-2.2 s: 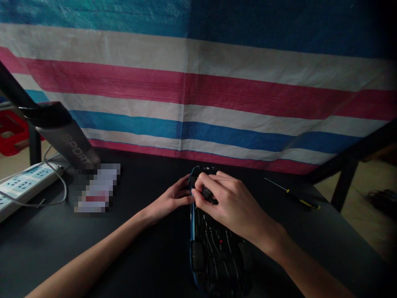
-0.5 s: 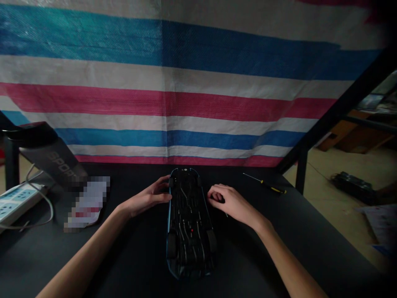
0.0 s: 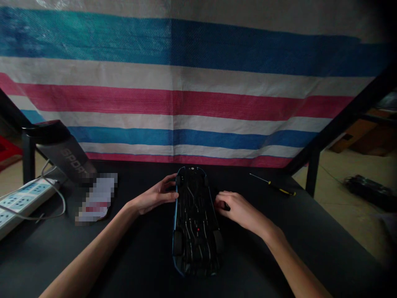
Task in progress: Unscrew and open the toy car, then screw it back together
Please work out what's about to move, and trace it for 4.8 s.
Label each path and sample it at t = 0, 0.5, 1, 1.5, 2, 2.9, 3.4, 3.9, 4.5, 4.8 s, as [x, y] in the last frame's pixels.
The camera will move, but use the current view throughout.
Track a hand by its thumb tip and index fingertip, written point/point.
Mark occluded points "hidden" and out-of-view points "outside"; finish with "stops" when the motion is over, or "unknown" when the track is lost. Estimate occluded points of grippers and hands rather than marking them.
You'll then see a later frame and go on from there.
black toy car chassis: [196, 217] [196, 217] [199, 220] [200, 220] [198, 221] [240, 217] [239, 219] [237, 217] stops
right hand: [219, 209]/[217, 211] [206, 178]/[206, 170] [176, 182]/[185, 165] [178, 179]/[185, 164] [180, 206]/[184, 175] [244, 193]/[235, 186] [250, 203]/[246, 198] [248, 202]/[241, 197] [245, 198]/[232, 191] [247, 199]/[235, 190]

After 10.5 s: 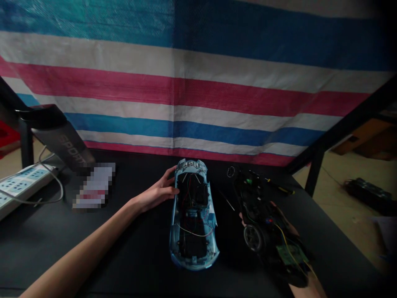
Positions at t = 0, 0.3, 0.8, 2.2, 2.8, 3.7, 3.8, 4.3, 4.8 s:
black toy car chassis: [265, 222] [261, 222] hidden [196, 211] stops
right hand: [268, 204]/[249, 209] [278, 206]/[244, 197] unknown

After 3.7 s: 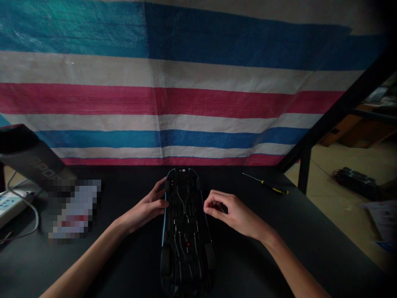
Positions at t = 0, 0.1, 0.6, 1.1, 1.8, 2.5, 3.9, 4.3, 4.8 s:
short black-handled screwdriver: [222, 207] [222, 207] hidden hidden [221, 188] [218, 198] [213, 201] stops
right hand: [206, 211]/[208, 213] [204, 213]/[207, 215] [201, 211]/[203, 210] [208, 200]/[203, 196] [219, 190]/[224, 178] [218, 205]/[226, 192] [210, 200]/[206, 201] [209, 199]/[202, 200] [210, 199]/[204, 197]

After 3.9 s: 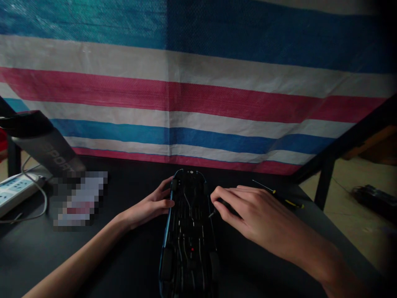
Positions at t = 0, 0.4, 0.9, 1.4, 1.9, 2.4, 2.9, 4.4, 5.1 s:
short black-handled screwdriver: [222, 206] [222, 207] [224, 206] [222, 207] [222, 206] [224, 208] [223, 208] [256, 193] [266, 229]
right hand: [218, 206]/[214, 206] [218, 204]/[210, 204] [218, 204]/[211, 201] [218, 205]/[208, 201] [216, 204]/[209, 204] [218, 206]/[209, 201] [221, 207]/[210, 202] [246, 193]/[244, 195] [253, 229]/[250, 225]

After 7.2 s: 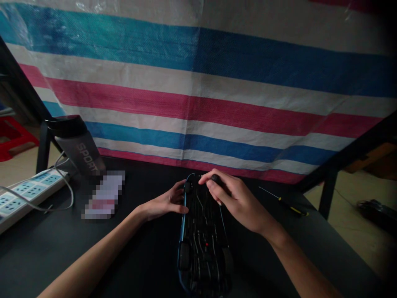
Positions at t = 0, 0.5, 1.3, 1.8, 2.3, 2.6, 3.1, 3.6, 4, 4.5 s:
short black-handled screwdriver: [218, 183] [201, 191] [201, 197] [197, 199] [196, 198] stops
left hand: [187, 212]/[192, 181] [187, 204]/[192, 181] stops
right hand: [207, 183]/[199, 186] [193, 197]/[191, 196] [192, 199]/[192, 200] [189, 199]/[184, 197] [189, 199]/[185, 195] [189, 197]/[185, 192] [189, 198]/[184, 195] [193, 198]/[188, 195] stops

